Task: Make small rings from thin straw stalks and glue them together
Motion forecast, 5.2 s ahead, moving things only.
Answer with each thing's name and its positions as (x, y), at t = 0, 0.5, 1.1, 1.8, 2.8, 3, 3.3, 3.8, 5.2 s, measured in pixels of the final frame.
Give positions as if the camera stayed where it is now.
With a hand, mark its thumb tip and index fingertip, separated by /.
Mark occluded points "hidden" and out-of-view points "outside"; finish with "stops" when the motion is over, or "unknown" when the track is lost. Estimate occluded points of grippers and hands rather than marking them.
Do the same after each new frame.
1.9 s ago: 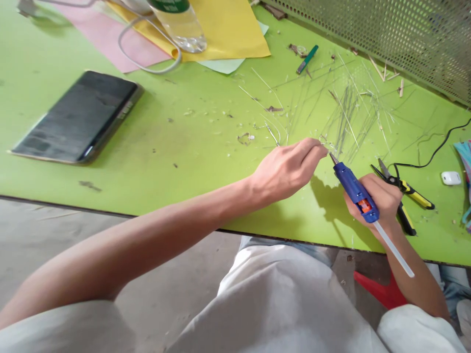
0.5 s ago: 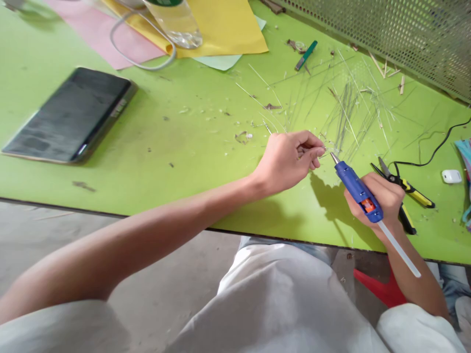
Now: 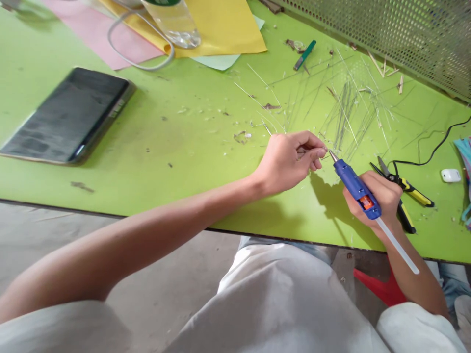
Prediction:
blue hot glue gun: (358, 189) (356, 188) (362, 189) (358, 190) (381, 190) (388, 197) (363, 187) (362, 189) (370, 192)
small straw ring assembly: (325, 153) (327, 155) (327, 143) stops
left hand: (323, 152)/(325, 154) (329, 154)/(326, 156) (319, 149)/(326, 150) (314, 154)/(325, 151) (314, 155)/(326, 151) (314, 154)/(326, 151) (314, 154)/(328, 152) (320, 152)/(324, 150) (310, 164)/(328, 160)
right hand: (350, 187)/(357, 198) (349, 188)/(353, 193) (351, 185)/(356, 191) (351, 187)/(360, 200) (363, 182)/(364, 194) (366, 183)/(363, 190) (351, 184)/(355, 190) (348, 187)/(355, 194) (354, 186)/(371, 204)

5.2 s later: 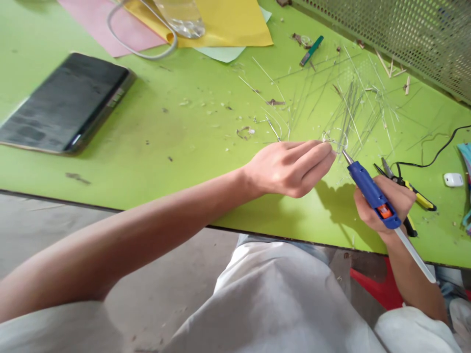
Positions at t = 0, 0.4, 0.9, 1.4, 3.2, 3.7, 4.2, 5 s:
blue hot glue gun: (374, 194) (371, 196) (372, 197) (371, 194) outside (416, 170) (403, 189) (390, 193)
small straw ring assembly: (335, 143) (335, 142) (334, 143) (333, 144) (341, 159) (343, 166) (345, 171) (345, 173)
left hand: (314, 163)/(332, 160) (314, 165)/(336, 163) (316, 165)/(334, 167) (317, 165)/(334, 167) (345, 158)/(334, 165) (348, 164)/(334, 172) (347, 166)/(337, 174) (348, 168)/(338, 177)
right hand: (358, 187)/(375, 207) (358, 187)/(373, 207) (359, 187)/(374, 208) (356, 189)/(373, 206) (470, 166)/(449, 173) (390, 171)/(387, 176) (371, 190)/(371, 193) (363, 197)/(367, 195)

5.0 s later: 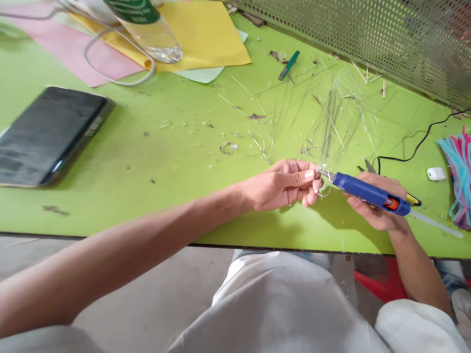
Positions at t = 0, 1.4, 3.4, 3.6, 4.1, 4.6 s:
blue hot glue gun: (370, 194) hidden (426, 164) (432, 174) (399, 155) (400, 151)
small straw ring assembly: (323, 180) (325, 174) (325, 177) (326, 178) (314, 150) (310, 145)
left hand: (323, 176)/(318, 184) (323, 171)/(317, 180) (323, 172)/(316, 182) (324, 171)/(316, 182) (317, 150)/(310, 157) (313, 149)/(305, 151)

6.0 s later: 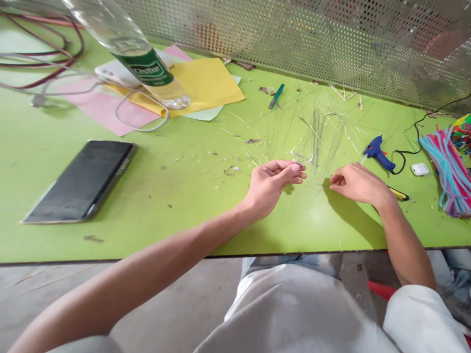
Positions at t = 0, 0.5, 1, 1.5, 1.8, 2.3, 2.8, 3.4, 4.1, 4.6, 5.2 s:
small straw ring assembly: (299, 160) (301, 161) (300, 160) (305, 165) (309, 171) (311, 174) (310, 175) (308, 173) (308, 172) (304, 170) (302, 169)
left hand: (305, 166)/(297, 168) (306, 168)/(299, 172) (305, 167)/(299, 171) (307, 171)/(300, 175) (314, 181)/(304, 183) (308, 175)/(306, 172) (310, 179)/(307, 176) (310, 182)/(300, 179) (311, 179)/(300, 179) (303, 167)/(293, 172) (303, 169)/(292, 171)
right hand: (333, 187)/(332, 190) (330, 193)/(332, 194) (315, 169)/(315, 170) (310, 177)/(327, 156) (312, 184)/(317, 158) (311, 184)/(314, 163) (311, 186)/(310, 165) (311, 181)/(313, 160) (315, 177)/(309, 161) (312, 172)/(314, 169) (310, 174)/(308, 176)

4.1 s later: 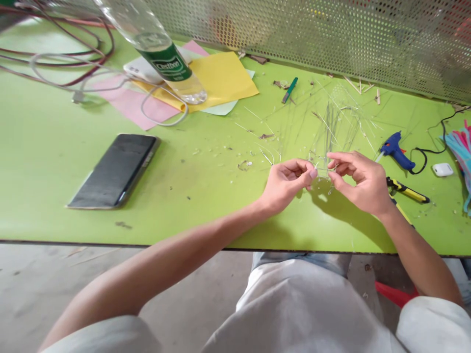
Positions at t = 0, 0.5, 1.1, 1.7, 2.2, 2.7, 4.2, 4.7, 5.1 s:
left hand: (325, 176)/(313, 176) (318, 164)/(306, 169) (318, 165)/(305, 168) (317, 168)/(306, 169) (316, 166)/(307, 168) (314, 166)/(307, 169) (316, 172)/(309, 171) (320, 173)/(309, 173) (320, 174)/(310, 176)
right hand: (329, 175)/(323, 158) (327, 169)/(328, 166) (325, 171)/(322, 174) (325, 170)/(322, 172) (326, 168)/(325, 170) (326, 167)/(325, 170) (332, 165)/(328, 171) (328, 165)/(329, 171) (324, 169)/(327, 165)

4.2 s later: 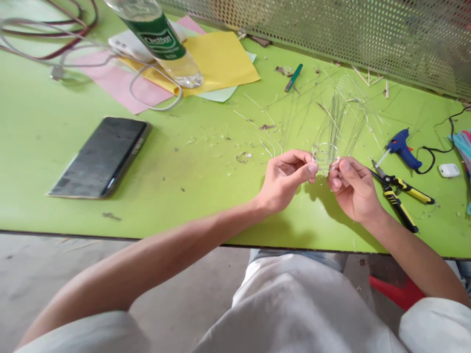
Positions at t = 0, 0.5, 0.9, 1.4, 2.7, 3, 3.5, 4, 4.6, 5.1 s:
small straw ring assembly: (325, 159) (324, 161) (324, 161) (325, 165) (330, 171) stops
left hand: (322, 168)/(313, 166) (327, 170)/(313, 169) (326, 171)/(314, 172) (323, 175)/(317, 177) (332, 182)/(333, 163) (333, 181)/(334, 167) (332, 181)/(332, 166) (331, 180)/(330, 165) (334, 182)/(330, 166) (335, 182)/(334, 168)
right hand: (340, 162)/(334, 168) (336, 161)/(334, 167) (330, 165)/(333, 161) (329, 167)/(330, 164) (326, 173)/(335, 171) (328, 169)/(333, 166) (328, 171)/(333, 170) (329, 167)/(331, 175) (334, 166)/(332, 175) (334, 165)/(330, 173)

